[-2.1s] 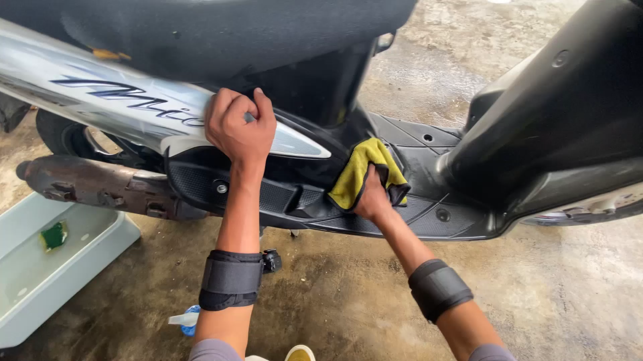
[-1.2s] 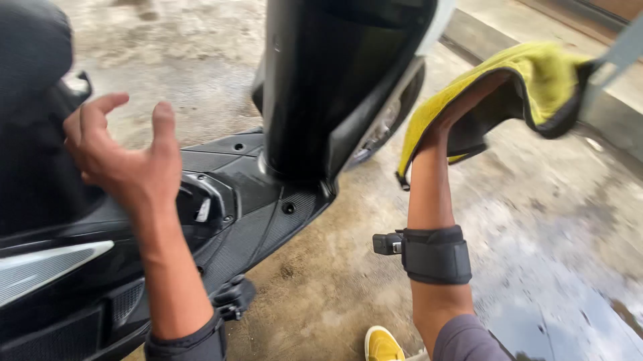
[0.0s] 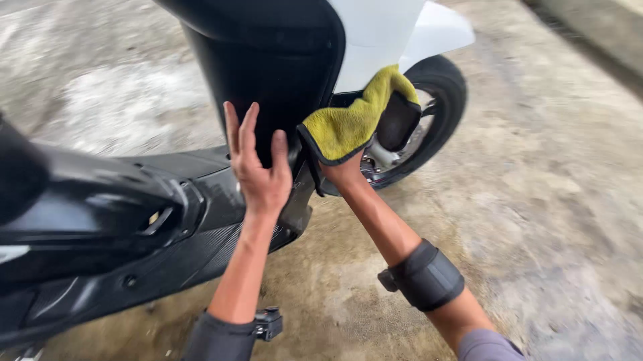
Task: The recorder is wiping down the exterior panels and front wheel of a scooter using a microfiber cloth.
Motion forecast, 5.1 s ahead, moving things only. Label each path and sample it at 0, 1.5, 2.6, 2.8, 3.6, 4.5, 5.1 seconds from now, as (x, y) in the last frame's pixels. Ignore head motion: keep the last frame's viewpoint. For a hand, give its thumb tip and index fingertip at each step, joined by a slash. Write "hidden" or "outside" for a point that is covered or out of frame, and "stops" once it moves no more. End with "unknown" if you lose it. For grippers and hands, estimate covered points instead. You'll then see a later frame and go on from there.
yellow and grey microfiber cloth: (362, 118) (357, 27) (389, 57) (345, 110) (362, 80) (377, 63) (359, 101)
left hand: (284, 133)/(259, 106) (285, 148)/(261, 123) (288, 120)/(245, 86) (287, 117)/(243, 84) (261, 89)/(221, 74) (268, 81)/(217, 60) (265, 81)/(222, 66)
right hand: (314, 135)/(320, 118) (272, 40)/outside (317, 85)/(343, 44) (292, 147)/(302, 105) (327, 130)/(343, 69) (331, 115)/(336, 67) (323, 139)/(334, 92)

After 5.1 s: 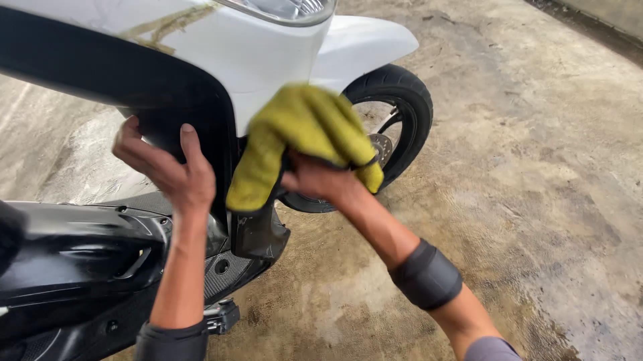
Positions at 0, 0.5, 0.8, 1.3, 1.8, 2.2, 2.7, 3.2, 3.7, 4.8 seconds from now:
yellow and grey microfiber cloth: (301, 132) (324, 100) (375, 69) (378, 76) (349, 82) (390, 58) (359, 73) (322, 142) (181, 59) (268, 71)
left hand: (194, 134)/(146, 128) (211, 150)/(143, 139) (223, 167)/(146, 145) (245, 173)/(154, 158) (223, 166)/(151, 148) (224, 171)/(153, 155) (227, 160)/(151, 150) (218, 157)/(150, 144) (225, 162)/(158, 149) (210, 167)/(149, 149)
right hand: (271, 175)/(275, 127) (300, 134)/(312, 84) (352, 74)/(364, 41) (319, 80)/(323, 73) (283, 121)/(301, 80) (378, 51)/(376, 47) (338, 89)/(333, 59) (281, 144)/(293, 97) (129, 87)/(99, 22) (187, 102)/(162, 18)

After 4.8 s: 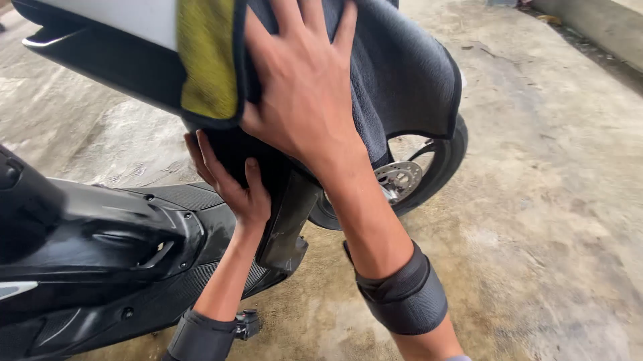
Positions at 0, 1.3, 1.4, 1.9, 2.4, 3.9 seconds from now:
yellow and grey microfiber cloth: (332, 70) (355, 74) (369, 82) (368, 74) (363, 99) (289, 196)
left hand: (253, 156)/(200, 132) (210, 148)/(194, 147) (212, 149)/(194, 147) (210, 144)/(188, 142) (229, 148)/(179, 125) (219, 151)/(229, 134)
right hand: (249, 92)/(241, 8) (280, 134)/(352, 50) (277, 135)/(340, 49) (260, 109)/(341, 22) (303, 116)/(381, 87) (260, 222)/(267, 194)

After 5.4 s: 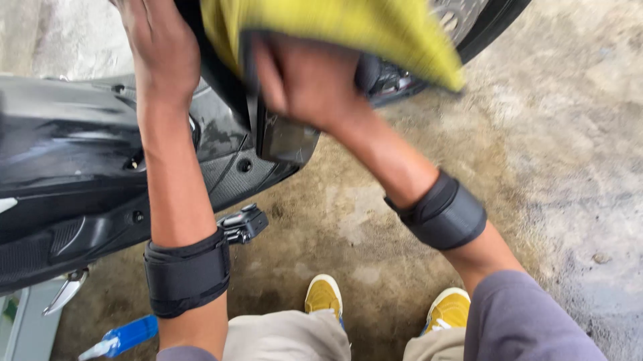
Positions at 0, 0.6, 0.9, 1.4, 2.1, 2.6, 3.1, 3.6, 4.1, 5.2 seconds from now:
yellow and grey microfiber cloth: (337, 25) (344, 83) (405, 35) (385, 38) (400, 42) (420, 50) (474, 36) (416, 36) (446, 32) (444, 27)
left hand: (163, 11)/outside outside outside outside (101, 2)/outside outside (106, 15)/outside (99, 10)/outside (96, 1)/outside outside
right hand: (259, 53)/(267, 40) (305, 82)/(323, 28) (353, 61)/(357, 33) (346, 54)/(350, 1) (369, 30)/(370, 15) (396, 68)/(403, 41) (467, 15)/(476, 10) (386, 64)/(386, 32) (415, 28)/(416, 20) (400, 78)/(390, 60)

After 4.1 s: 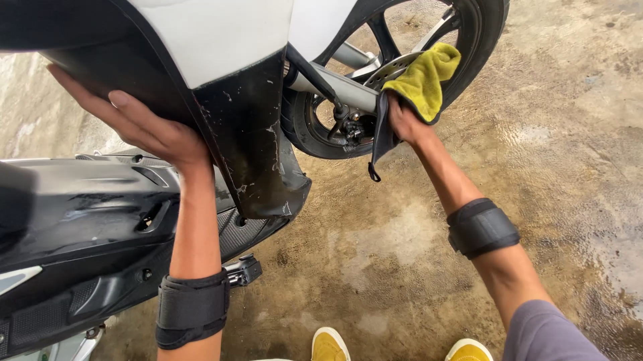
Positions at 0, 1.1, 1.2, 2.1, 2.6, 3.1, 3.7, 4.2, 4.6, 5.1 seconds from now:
yellow and grey microfiber cloth: (417, 88) (409, 87) (410, 89) (389, 93) (401, 102) (401, 100) (280, 184) (326, 94) (327, 66) (312, 125)
left hand: (116, 104)/(64, 77) (125, 98)/(70, 76) (127, 97)/(70, 76) (130, 98)/(69, 77) (134, 98)/(78, 77) (132, 102)/(72, 86) (134, 99)/(67, 85) (128, 94)/(56, 83) (121, 98)/(52, 86) (103, 97)/(28, 76)
right hand: (388, 88)/(390, 81) (378, 130)/(367, 116) (374, 130)/(366, 112) (348, 129)/(335, 109) (355, 132)/(366, 84) (360, 122)/(359, 89) (238, 198)/(246, 143) (249, 136)/(236, 106) (259, 144)/(260, 98) (299, 173)/(290, 132)

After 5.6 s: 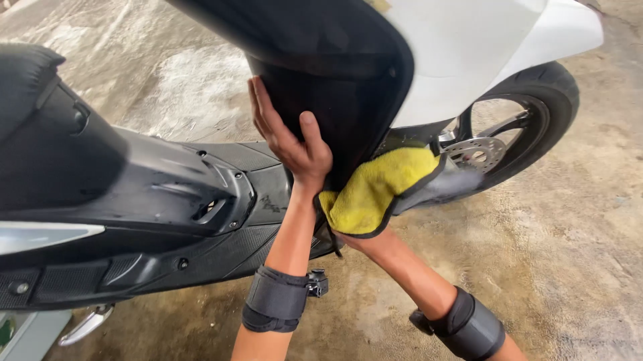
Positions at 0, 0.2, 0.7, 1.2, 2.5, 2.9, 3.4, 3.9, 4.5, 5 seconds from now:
yellow and grey microfiber cloth: (392, 186) (420, 143) (438, 117) (399, 141) (483, 62) (398, 151) (412, 157) (436, 115) (435, 128) (449, 108)
left hand: (306, 114)/(257, 82) (306, 115)/(263, 84) (303, 112)/(264, 82) (298, 107)/(264, 78) (279, 107)/(237, 79) (282, 109)/(239, 83) (278, 115)/(240, 89) (279, 115)/(241, 89) (280, 114)/(244, 89) (300, 84)/(290, 85)
right hand: (352, 193)/(359, 171) (342, 188)/(354, 155) (350, 152)/(360, 131) (349, 188)/(392, 132) (373, 100)/(385, 93) (331, 188)/(349, 147) (317, 179)/(342, 147) (339, 135)/(355, 133) (349, 138)/(382, 106) (393, 144)/(397, 103)

